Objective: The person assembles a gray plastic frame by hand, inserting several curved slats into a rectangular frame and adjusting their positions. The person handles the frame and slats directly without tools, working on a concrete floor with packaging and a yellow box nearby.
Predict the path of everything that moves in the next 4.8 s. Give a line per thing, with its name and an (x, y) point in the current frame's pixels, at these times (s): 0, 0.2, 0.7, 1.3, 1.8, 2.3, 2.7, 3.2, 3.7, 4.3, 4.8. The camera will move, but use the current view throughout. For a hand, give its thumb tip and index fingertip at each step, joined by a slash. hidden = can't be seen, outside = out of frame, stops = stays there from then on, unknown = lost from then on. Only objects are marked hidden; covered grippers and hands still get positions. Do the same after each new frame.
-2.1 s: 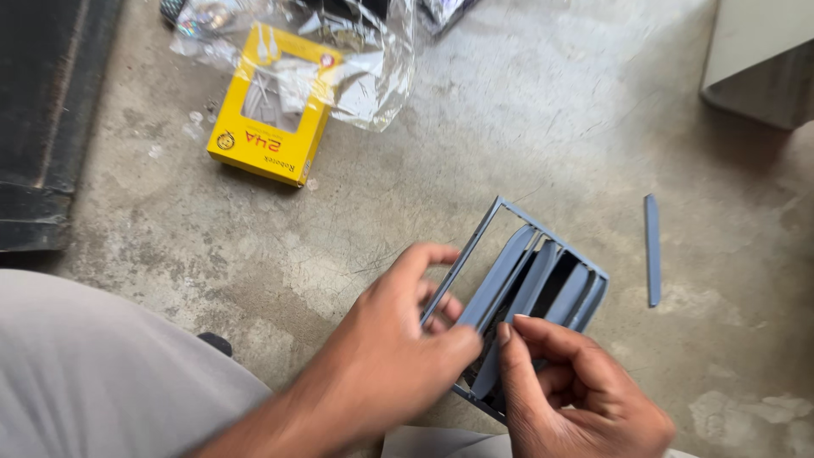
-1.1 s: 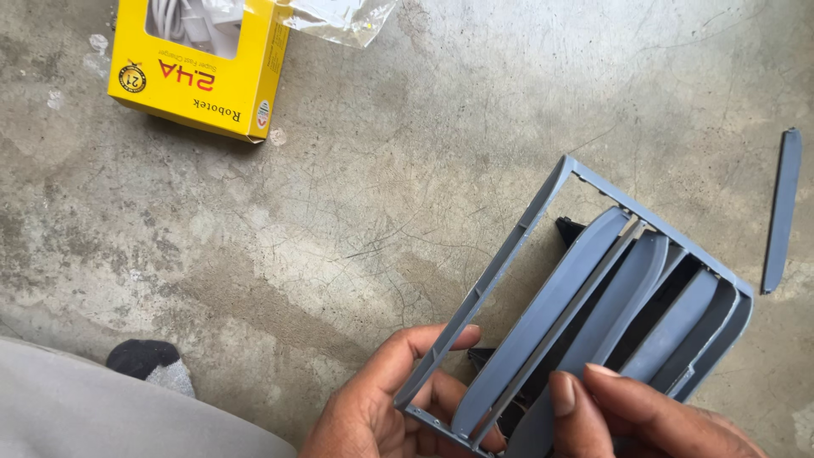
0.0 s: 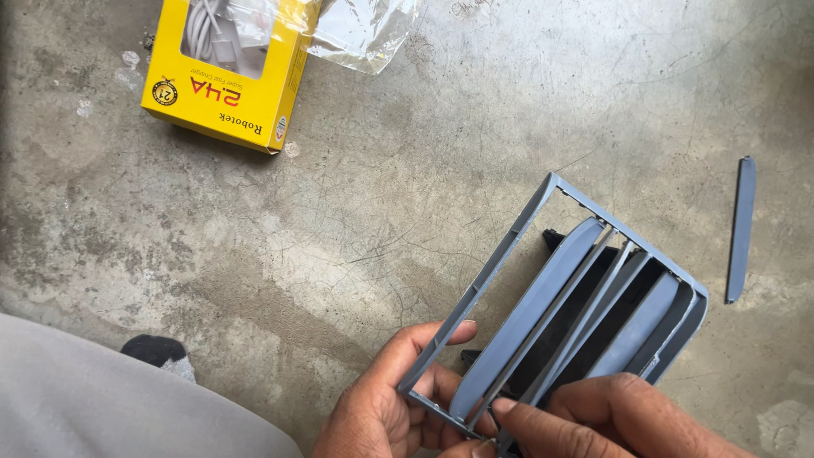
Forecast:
gray plastic vent frame with curved slats: (557, 321) (562, 323) (566, 320) (562, 315) (573, 313) stops
left hand: (482, 433)/(461, 323) (482, 429)/(455, 320) (473, 433)/(445, 313) (466, 420)/(434, 315) (465, 417)/(433, 317) (463, 410)/(428, 319) (461, 411)/(427, 318) (464, 414)/(424, 316) (465, 413)/(421, 315) (460, 411)/(423, 310) (454, 407)/(414, 312)
right hand: outside/(530, 427) (548, 449)/(534, 414) (534, 419)/(553, 405) (530, 399)/(568, 419) (526, 397)/(564, 416) (524, 396)/(561, 415) stops

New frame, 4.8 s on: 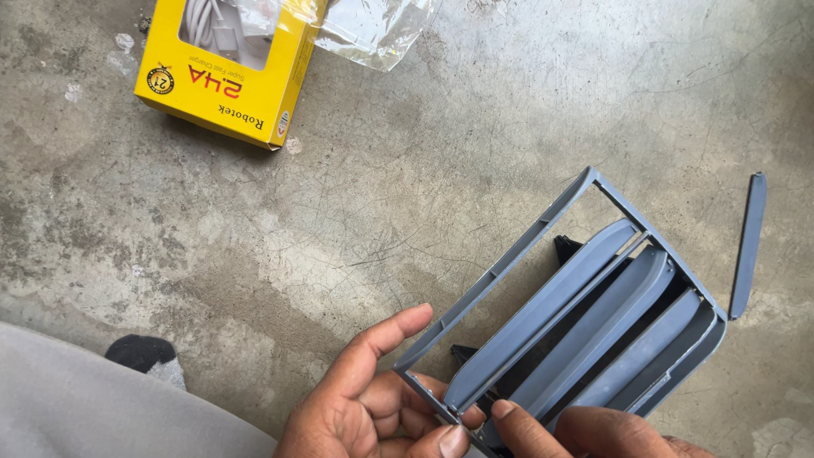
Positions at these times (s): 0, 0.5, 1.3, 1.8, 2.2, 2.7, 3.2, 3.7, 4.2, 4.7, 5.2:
gray plastic vent frame with curved slats: (568, 323) (569, 323) (573, 327) (572, 327) (574, 329) (567, 326) (582, 335) stops
left hand: (451, 422)/(412, 319) (450, 420)/(411, 322) (453, 431)/(444, 360) (444, 413)/(456, 395) (448, 412)/(463, 395) (448, 415)/(469, 395) (453, 429)/(474, 412) (460, 435)/(478, 405) (460, 428)/(478, 397) (468, 439)/(481, 403) (459, 434)/(471, 396)
right hand: (519, 403)/(552, 421) (511, 405)/(543, 422) (516, 402)/(546, 419) (518, 402)/(550, 420) (533, 413)/(561, 427) (524, 438)/(518, 407) (532, 454)/(521, 415) (542, 456)/(532, 420) (537, 457)/(524, 424) (570, 413)/(601, 381) outside/(554, 441)

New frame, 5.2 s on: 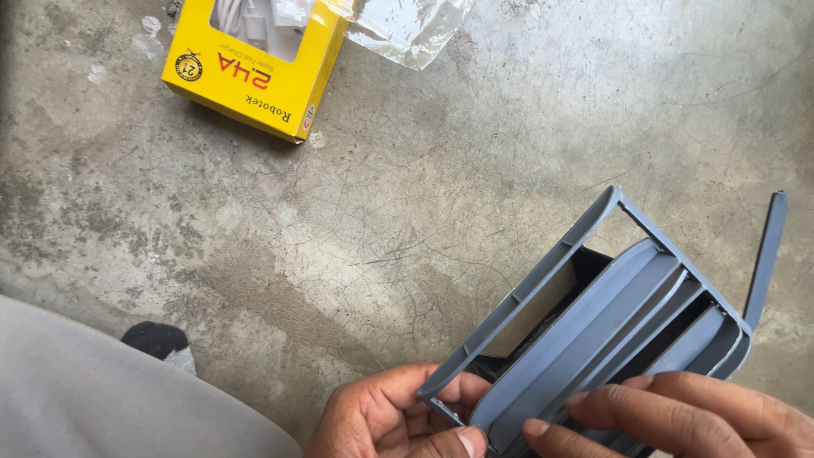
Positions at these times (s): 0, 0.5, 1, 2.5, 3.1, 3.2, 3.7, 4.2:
left hand: (466, 431)/(478, 393) (473, 429)/(482, 379) (491, 414)/(497, 385) (510, 448)/(523, 426) (502, 446)/(523, 422) (502, 448)/(522, 422) (485, 442)/(505, 426) (480, 436)/(503, 411)
right hand: outside/(560, 439) outside/(561, 445) (530, 437)/(503, 405) (575, 448)/(537, 427) (567, 448)/(533, 440) (567, 449)/(535, 437) (565, 431)/(527, 435) (573, 428)/(528, 427)

